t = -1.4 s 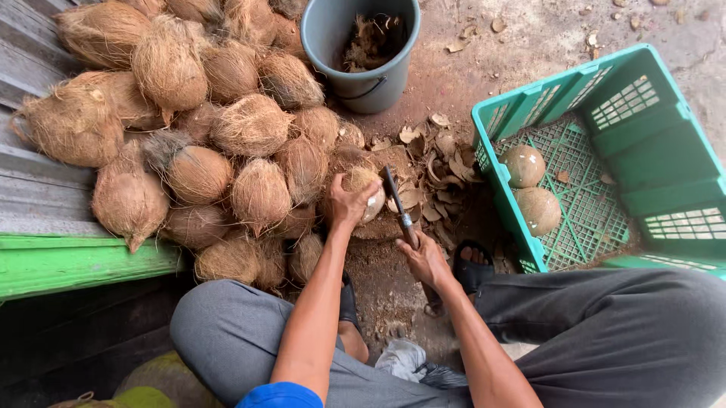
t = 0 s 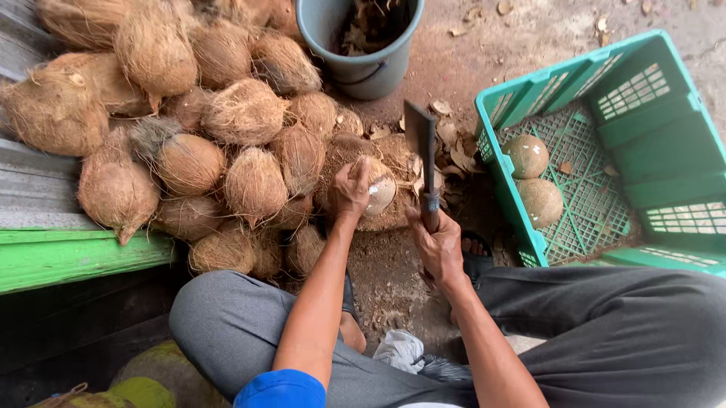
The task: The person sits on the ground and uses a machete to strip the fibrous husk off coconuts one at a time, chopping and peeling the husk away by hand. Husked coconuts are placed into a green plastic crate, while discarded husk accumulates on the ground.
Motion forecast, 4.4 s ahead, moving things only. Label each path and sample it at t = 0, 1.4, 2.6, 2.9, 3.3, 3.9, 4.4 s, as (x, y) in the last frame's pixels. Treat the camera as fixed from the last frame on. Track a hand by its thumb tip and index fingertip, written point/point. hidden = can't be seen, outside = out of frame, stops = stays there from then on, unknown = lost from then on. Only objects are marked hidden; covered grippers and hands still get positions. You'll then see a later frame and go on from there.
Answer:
machete with wooden handle: (429, 195) (418, 208) (413, 199) (407, 202) (401, 213) (414, 208) (430, 200)
left hand: (363, 162)/(358, 175) (359, 167)/(352, 169) (356, 159)/(349, 180) (356, 159)/(342, 169) (352, 161)/(348, 170) (346, 166)/(343, 189) (346, 173)/(339, 185)
right hand: (413, 215)/(422, 233) (406, 234)/(410, 245) (399, 221)/(407, 236) (396, 222)/(406, 236) (392, 233)/(402, 245) (402, 229)/(412, 248) (404, 220)/(410, 240)

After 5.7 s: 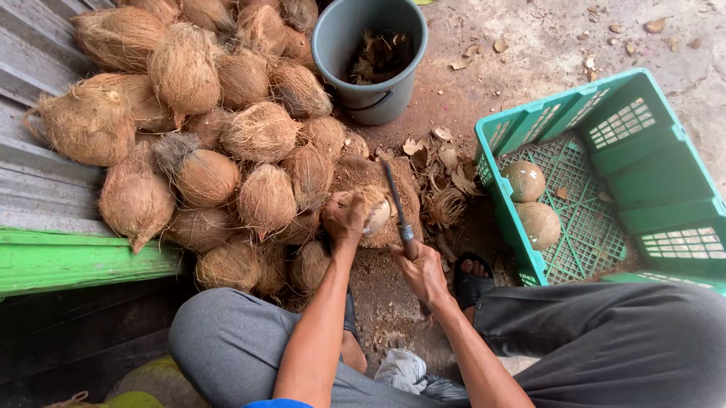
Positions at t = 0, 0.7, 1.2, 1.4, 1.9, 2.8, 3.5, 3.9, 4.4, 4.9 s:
machete with wooden handle: (405, 230) (402, 236) (417, 228) (413, 228) (416, 222) (396, 241) (425, 223) (426, 224) (404, 230) (407, 224)
left hand: (358, 189)/(352, 200) (352, 198)/(356, 194) (348, 188)/(347, 201) (355, 189)/(354, 201) (349, 183)/(354, 197) (332, 196)/(339, 203) (352, 185)/(356, 201) stops
right hand: (393, 246)/(410, 264) (391, 257)/(403, 272) (398, 248)/(403, 262) (399, 253)/(408, 263) (396, 247)/(400, 256) (385, 260)/(397, 267) (408, 244)/(414, 257) (407, 235)/(410, 253) (395, 254)/(395, 262) (397, 246)/(407, 254)

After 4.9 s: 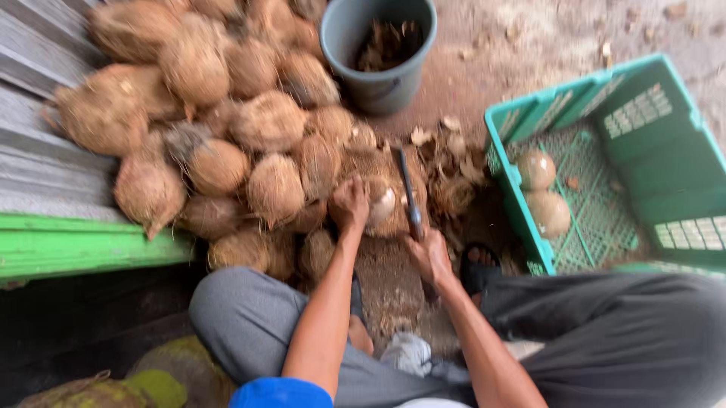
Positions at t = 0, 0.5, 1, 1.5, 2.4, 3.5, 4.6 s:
machete with wooden handle: (414, 214) (426, 213) (409, 222) (414, 226) (428, 217) (410, 221) (413, 225)
right hand: (405, 235)/(414, 244) (411, 228)/(413, 243) (402, 248)/(414, 260) (399, 246)/(415, 261) (409, 231)/(416, 245) (404, 233)/(414, 247) (403, 239)/(405, 244)

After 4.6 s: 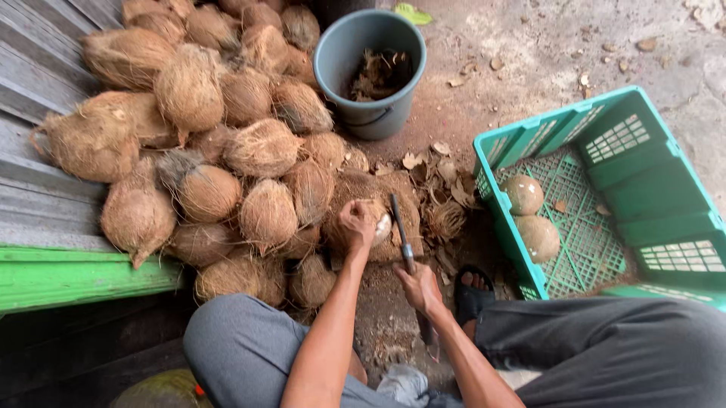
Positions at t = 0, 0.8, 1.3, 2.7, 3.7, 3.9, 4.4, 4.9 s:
machete with wooden handle: (406, 250) (419, 235) (436, 232) (413, 239) (415, 237) (406, 250) (416, 241) (418, 235)
right hand: (397, 264)/(398, 269) (410, 253)/(415, 261) (414, 252)/(415, 267) (401, 258)/(398, 263) (398, 253)/(402, 267) (394, 265)/(399, 277) (401, 254)/(403, 265) (401, 250)/(405, 268)

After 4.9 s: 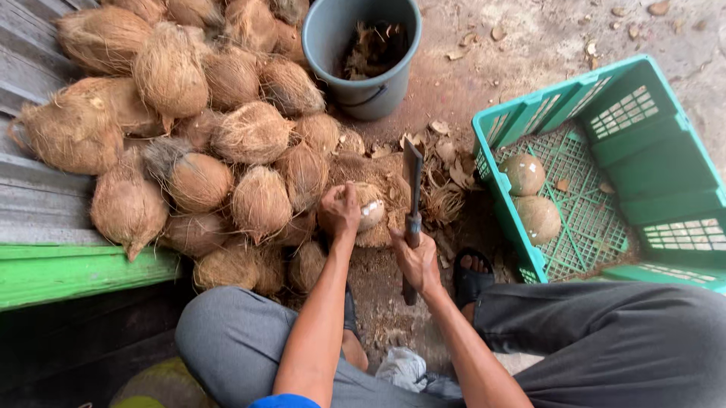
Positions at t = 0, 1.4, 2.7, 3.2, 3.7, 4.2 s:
machete with wooden handle: (413, 221) (417, 222) (408, 225) (395, 239) (419, 223) (433, 215)
left hand: (348, 183)/(353, 200) (353, 180)/(352, 190) (351, 180)/(344, 186) (336, 188)/(339, 194) (358, 183)/(347, 185) (350, 178)/(351, 184)
right hand: (396, 237)/(400, 255) (399, 242)/(398, 250) (394, 240)/(405, 255) (383, 258)/(398, 270) (409, 244)/(413, 255) (407, 229)/(412, 247)

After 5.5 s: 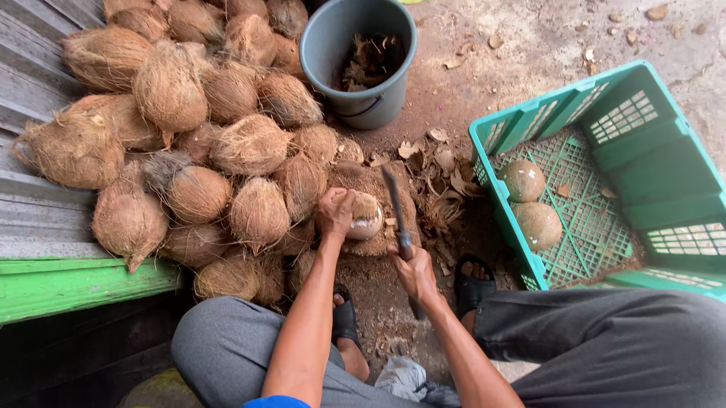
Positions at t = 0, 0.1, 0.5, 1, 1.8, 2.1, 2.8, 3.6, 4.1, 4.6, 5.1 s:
machete with wooden handle: (403, 237) (399, 245) (400, 243) (397, 245) (412, 223) (401, 243) (403, 238) (398, 247) (441, 230) (418, 240) (400, 237)
partly shelled coconut: (360, 215) (358, 216) (361, 221) (360, 220) (354, 222) (355, 224) (354, 226) (344, 232) (344, 243) (351, 225) (352, 225)
left hand: (350, 191)/(348, 196) (347, 190)/(346, 194) (349, 203)/(347, 199) (349, 199)/(340, 200) (339, 203)/(342, 205) (338, 211)/(339, 212) (331, 215)/(331, 214) (345, 221)/(310, 228) (356, 238)/(329, 223) (338, 196)/(332, 198) (337, 198)/(331, 203)
right hand: (391, 245)/(402, 265) (386, 263)/(398, 278) (387, 259)/(398, 271) (389, 261)/(392, 274) (393, 242)/(400, 258) (390, 260)/(394, 269) (386, 254)/(392, 268) (388, 264)/(398, 277) (426, 245)/(432, 253) (406, 257)/(413, 265) (387, 258)/(388, 264)

